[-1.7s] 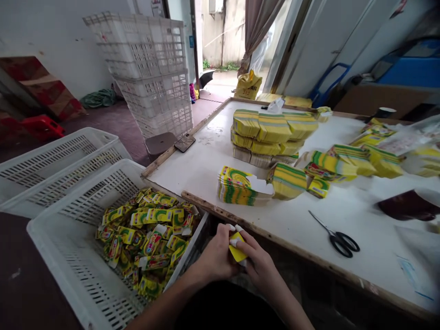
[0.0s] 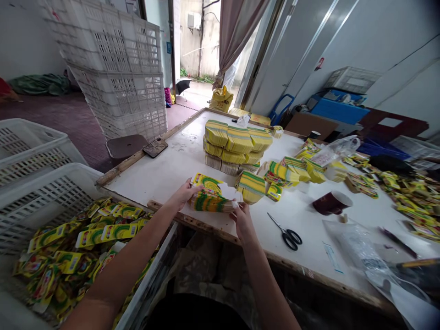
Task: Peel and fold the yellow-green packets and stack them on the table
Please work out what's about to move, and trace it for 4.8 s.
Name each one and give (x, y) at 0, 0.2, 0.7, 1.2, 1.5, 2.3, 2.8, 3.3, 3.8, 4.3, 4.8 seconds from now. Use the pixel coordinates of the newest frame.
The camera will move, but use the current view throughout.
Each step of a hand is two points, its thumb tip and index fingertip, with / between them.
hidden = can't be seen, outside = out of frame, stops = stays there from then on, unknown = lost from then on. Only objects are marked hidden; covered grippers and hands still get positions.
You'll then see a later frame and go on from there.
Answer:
stack of flat yellow-green packets: (214, 194) (218, 201) (219, 207) stops
yellow-green packet: (153, 237) (143, 234) stops
yellow-green packet: hidden hidden (218, 200) (216, 197) (201, 214) (193, 247) (204, 266) (209, 271) (200, 262) (196, 260) (136, 231)
right hand: (234, 200)/(235, 201) (232, 212)/(237, 207) (244, 217)/(248, 205) (227, 213)/(228, 198) (211, 232)/(217, 210) (220, 249)/(212, 253) (212, 252)/(216, 229) (212, 256)/(197, 244) (206, 268)/(198, 242) (205, 270)/(200, 261) (228, 215)/(229, 202)

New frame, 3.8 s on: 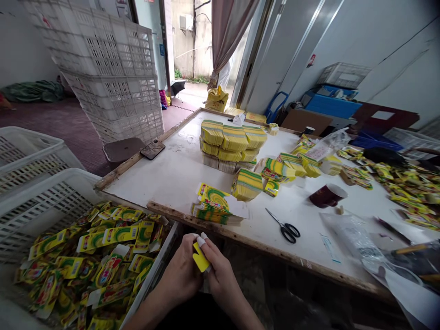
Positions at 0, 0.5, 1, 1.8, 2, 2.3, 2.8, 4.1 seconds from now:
yellow-green packet: (201, 258) (196, 256) (137, 230) (126, 238) stops
yellow-green packet: hidden (215, 197) (215, 197) (168, 238) (178, 242) (191, 240) (197, 255) (199, 258)
left hand: (197, 268)/(203, 242) (197, 267)/(198, 241) (154, 242)/(128, 222) (145, 241)/(175, 229) (152, 247)/(180, 228) (184, 238)/(188, 233) (198, 270)/(199, 243) (201, 271)/(199, 247)
right hand: (208, 264)/(199, 239) (206, 265)/(201, 257) (226, 212)/(227, 199) (173, 283)/(181, 247) (182, 268)/(188, 245) (202, 251)/(200, 249) (208, 260)/(215, 231) (202, 272)/(199, 265)

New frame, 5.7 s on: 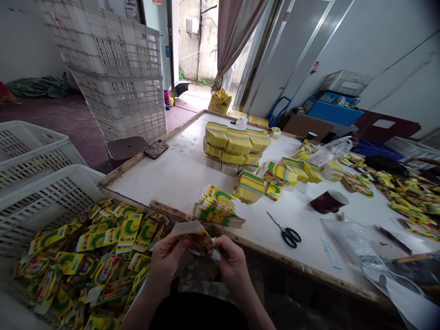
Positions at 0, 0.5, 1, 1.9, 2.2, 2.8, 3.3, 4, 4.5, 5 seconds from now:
yellow-green packet: (195, 238) (211, 253) (213, 264) (206, 257) (169, 231) (150, 236) stops
yellow-green packet: hidden hidden hidden hidden (220, 198) (212, 212) (193, 239) (208, 248) (211, 267) (204, 256)
left hand: (184, 236)/(190, 228) (209, 273)/(208, 242) (206, 280)/(212, 252) (204, 272)/(204, 244) (174, 243)/(160, 223) (197, 257)/(190, 223) (186, 246)/(193, 225) (213, 268)/(210, 236) (209, 284)/(211, 255) (194, 269)/(201, 242)
right hand: (213, 248)/(210, 250) (218, 251)/(229, 224) (217, 251)/(209, 232) (210, 273)/(206, 263) (225, 228)/(229, 209) (220, 230)/(226, 206) (197, 260)/(201, 244) (217, 254)/(230, 227) (212, 250)/(205, 235) (214, 259)/(205, 235)

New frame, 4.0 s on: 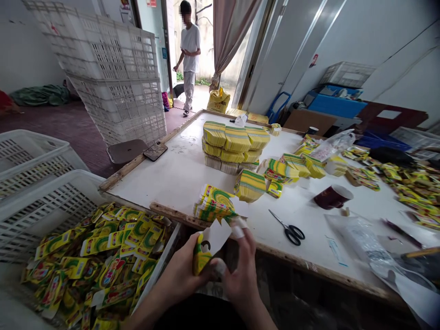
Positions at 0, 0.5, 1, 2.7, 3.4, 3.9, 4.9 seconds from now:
yellow-green packet: (208, 248) (212, 268) (205, 257) (152, 239) stops
yellow-green packet: hidden hidden (219, 198) (194, 237) (210, 246) (216, 257) (192, 235)
left hand: (214, 269)/(210, 236) (210, 285)/(212, 255) (196, 270)/(202, 243) unknown
right hand: (218, 254)/(229, 227) (212, 251)/(205, 236) (215, 260)/(205, 236) (200, 258)/(202, 237) (223, 248)/(231, 220) (210, 252)/(208, 228) (208, 243)/(217, 216)

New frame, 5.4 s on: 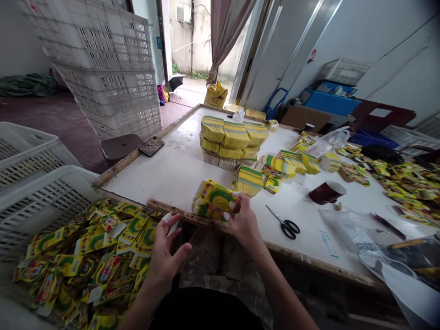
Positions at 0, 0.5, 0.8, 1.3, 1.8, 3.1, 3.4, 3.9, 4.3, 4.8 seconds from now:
yellow-green packet: (216, 196) (199, 231) (201, 228) (198, 236) (210, 245) (202, 254) (170, 230) (115, 257) stops
yellow-green packet: hidden hidden hidden hidden hidden hidden (218, 192) (210, 207) (190, 236) (202, 226)
left hand: (185, 239)/(171, 213) (191, 234)/(195, 220) (194, 231)/(196, 226) (188, 233)/(189, 221) (208, 264)/(204, 240) (203, 267)/(202, 239) (173, 242)/(165, 220) (190, 262)/(188, 213) unknown
right hand: (225, 214)/(230, 197) (202, 248)/(203, 229) (211, 241)/(203, 237) (219, 247)/(207, 244) (221, 245)/(239, 217) (208, 270)/(201, 258) (217, 225)/(226, 201) (220, 222)/(226, 200) (192, 262)/(198, 232) (211, 242)/(206, 228)

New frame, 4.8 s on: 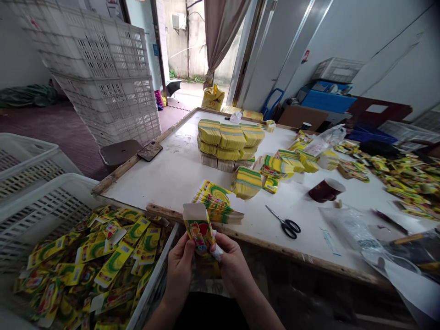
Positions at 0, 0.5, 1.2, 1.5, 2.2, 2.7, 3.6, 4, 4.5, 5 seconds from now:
yellow-green packet: (200, 230) (195, 243) (214, 254) (215, 255) (209, 250) (204, 250) (138, 242) stops
yellow-green packet: hidden hidden hidden hidden hidden (214, 194) (183, 232) (194, 235) (208, 252) (217, 259)
left hand: (192, 239)/(196, 227) (183, 234)/(184, 231) (210, 272)/(207, 240) (206, 272)/(210, 236) (200, 265)/(203, 240) (204, 263)/(202, 239) (174, 240)/(188, 221) (178, 238)/(187, 228) (208, 269)/(207, 240) (209, 275)/(214, 247)
right hand: (210, 245)/(204, 232) (206, 254)/(200, 251) (223, 242)/(213, 227) (221, 243)/(205, 233) (216, 254)/(212, 227) (209, 265)/(204, 250) (198, 249)/(204, 221) (200, 250)/(199, 241) (212, 255)/(212, 235) (214, 249)/(210, 229)

